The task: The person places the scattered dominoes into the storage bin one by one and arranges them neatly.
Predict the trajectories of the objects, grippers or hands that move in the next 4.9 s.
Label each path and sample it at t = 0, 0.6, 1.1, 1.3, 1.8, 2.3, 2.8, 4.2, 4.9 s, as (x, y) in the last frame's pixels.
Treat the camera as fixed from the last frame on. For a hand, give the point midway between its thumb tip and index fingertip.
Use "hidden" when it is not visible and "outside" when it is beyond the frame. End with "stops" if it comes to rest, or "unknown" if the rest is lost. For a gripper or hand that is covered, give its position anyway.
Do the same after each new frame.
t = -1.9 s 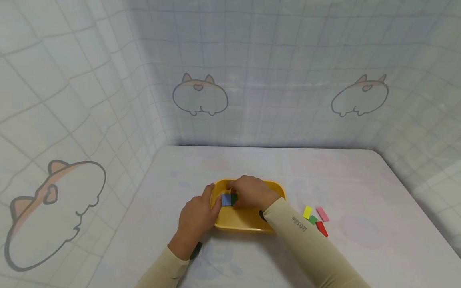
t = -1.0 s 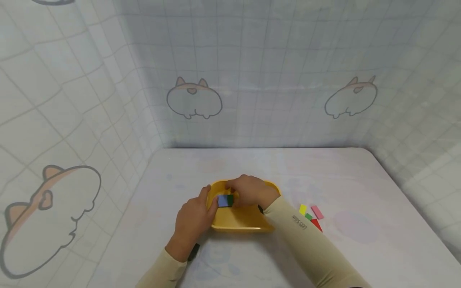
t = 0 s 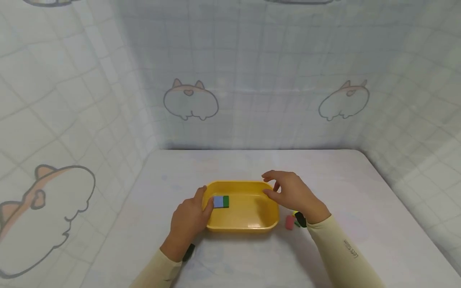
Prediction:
right hand: (256, 188) (281, 194) (295, 198) (299, 202) (305, 210) (305, 210) (305, 210) (304, 211) (302, 208)

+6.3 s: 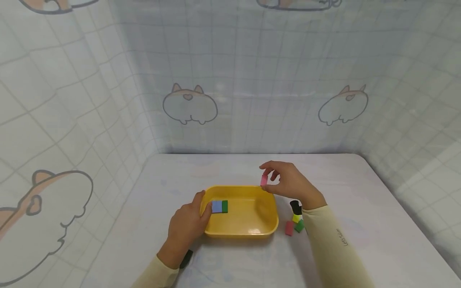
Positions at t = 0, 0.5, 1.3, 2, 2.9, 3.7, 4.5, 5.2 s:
pink domino: (264, 180) (244, 182) (228, 196) (229, 203) (231, 205) stops
right hand: (255, 180) (235, 182) (219, 197) (220, 203) (222, 205) (221, 207) (220, 207) (242, 194)

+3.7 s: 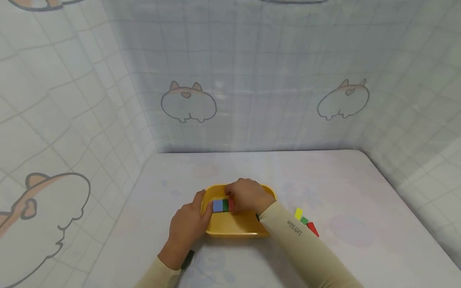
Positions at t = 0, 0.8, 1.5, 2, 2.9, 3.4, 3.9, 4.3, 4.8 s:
right hand: (222, 206) (221, 206) (243, 192) (273, 194) (285, 204) (287, 208) (287, 211) (290, 211) (290, 213)

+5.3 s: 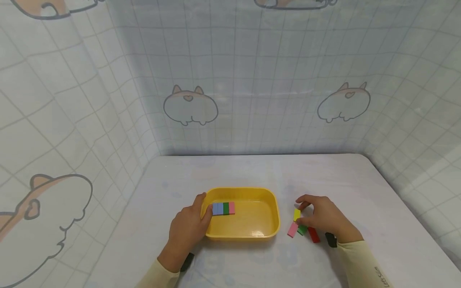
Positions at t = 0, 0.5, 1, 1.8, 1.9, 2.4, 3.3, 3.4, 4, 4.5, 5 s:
yellow domino: (297, 214) (297, 214) (296, 213) (295, 210) (295, 209) (288, 195) (247, 184) (242, 186) (227, 196) (233, 205) (236, 207)
right hand: (291, 215) (290, 215) (290, 214) (288, 209) (287, 208) (284, 194) (242, 185) (237, 187) (222, 197) (226, 203) (228, 207)

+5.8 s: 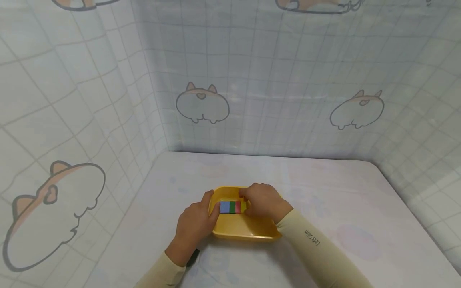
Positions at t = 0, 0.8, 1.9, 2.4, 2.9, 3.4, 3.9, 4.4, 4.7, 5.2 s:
right hand: (237, 207) (236, 206) (273, 199) (289, 207) (290, 219) (293, 222) (291, 227) stops

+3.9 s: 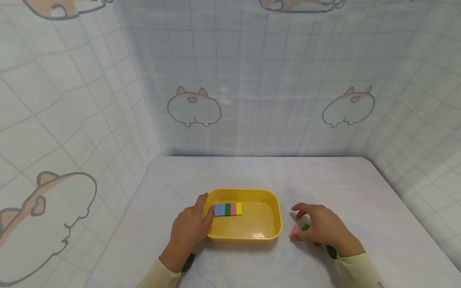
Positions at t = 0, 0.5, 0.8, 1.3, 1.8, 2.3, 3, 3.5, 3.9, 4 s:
pink domino: (295, 232) (294, 231) (294, 230) (294, 228) (293, 227) (293, 227) (294, 226) (291, 213) (287, 195) (279, 192)
right hand: (286, 226) (286, 227) (286, 228) (285, 226) (286, 226) (286, 226) (286, 226) (285, 210) (280, 194) (273, 191)

